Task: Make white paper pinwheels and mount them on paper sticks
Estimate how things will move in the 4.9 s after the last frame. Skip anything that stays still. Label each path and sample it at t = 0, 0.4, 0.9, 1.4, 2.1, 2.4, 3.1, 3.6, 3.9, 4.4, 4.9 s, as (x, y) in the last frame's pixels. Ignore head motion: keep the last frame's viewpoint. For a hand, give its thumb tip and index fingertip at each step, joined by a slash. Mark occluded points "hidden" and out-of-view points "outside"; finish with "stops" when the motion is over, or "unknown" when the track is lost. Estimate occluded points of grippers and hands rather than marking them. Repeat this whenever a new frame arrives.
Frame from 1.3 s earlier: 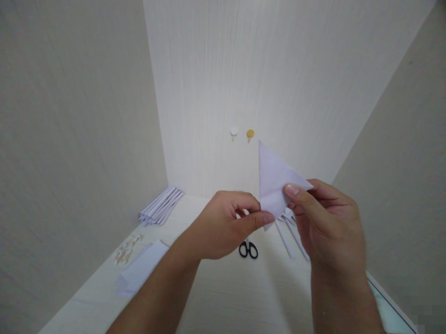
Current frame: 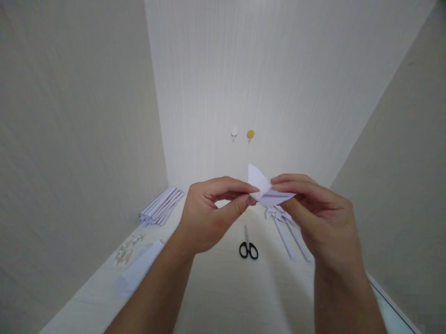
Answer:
folded white paper square: (266, 191) (265, 173) (255, 175) (260, 185) (268, 187) (266, 187) (267, 195) (262, 189) (260, 193) (258, 212) (261, 222)
left hand: (257, 199)/(261, 192) (245, 189)/(255, 174) (251, 179)/(242, 184) (240, 175)/(236, 188) (259, 191)/(253, 196) (255, 190)/(247, 199) (252, 183)/(252, 198) (252, 190)/(254, 184) (248, 193)/(251, 191) (243, 198)/(256, 199) (246, 205)/(262, 199)
right hand: (276, 194)/(274, 190) (283, 186)/(257, 203) (250, 210)/(249, 217) (252, 207)/(252, 215) (254, 201)/(256, 212) (253, 202)/(256, 214) (261, 202)/(261, 195) (262, 190)/(268, 198) (263, 194)/(265, 194) (276, 216)/(270, 201) (258, 215)/(250, 221)

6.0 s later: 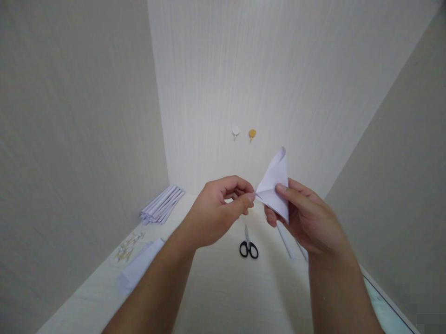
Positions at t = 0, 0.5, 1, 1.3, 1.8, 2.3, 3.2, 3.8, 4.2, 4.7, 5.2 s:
left hand: (257, 196)/(256, 198) (251, 184)/(250, 186) (248, 186)/(251, 183) (254, 181)/(250, 182) (251, 182)/(246, 182) (256, 186)/(247, 174) (260, 186)/(257, 187) (261, 185)/(260, 188) (259, 187)/(258, 178) (260, 189)/(255, 183) (254, 186)/(251, 182)
right hand: (273, 183)/(269, 194) (267, 189)/(257, 189) (264, 191)/(253, 190) (261, 192)/(253, 190) (265, 189)/(258, 193) (267, 187)/(257, 186) (287, 177)/(272, 189) (286, 178)/(276, 194) (283, 178)/(274, 187) (277, 180)/(271, 186) (270, 187)/(265, 191)

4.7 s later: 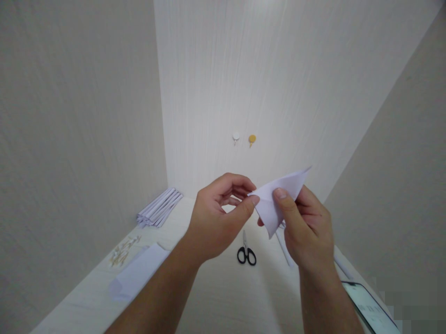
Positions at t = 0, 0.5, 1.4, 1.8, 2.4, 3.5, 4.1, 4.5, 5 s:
folded white paper square: (275, 199) (274, 196) (270, 207) (269, 214) (265, 206) (261, 189) (254, 183) (261, 193) (261, 196)
left hand: (259, 197)/(255, 192) (254, 194)/(251, 190) (261, 203)/(255, 204) (262, 209)/(256, 211) (253, 203)/(252, 206) (251, 190)/(244, 193) (245, 184)/(236, 186) (251, 191)/(244, 192) (252, 194)/(244, 195)
right hand: (276, 189)/(270, 194) (269, 195)/(264, 199) (282, 196)/(282, 199) (293, 193)/(294, 195) (296, 187)/(296, 188) (249, 221)/(249, 234) (250, 218)/(241, 232) (261, 204)/(251, 218) (266, 200)/(260, 206)

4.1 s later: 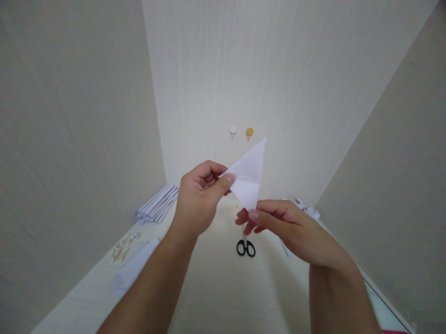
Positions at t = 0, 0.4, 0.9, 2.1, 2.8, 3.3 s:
folded white paper square: (249, 174) (256, 185) (256, 188) (259, 204) (244, 212) (207, 325)
left hand: (239, 176)/(231, 179) (246, 183)/(239, 184) (247, 186)/(240, 187) (249, 197)/(244, 199) (239, 201)/(233, 201) outside/(190, 311)
right hand: (246, 210)/(238, 224) (256, 196)/(246, 210) (262, 191)/(256, 198) (279, 183)/(277, 192) (276, 200)/(277, 208) outside

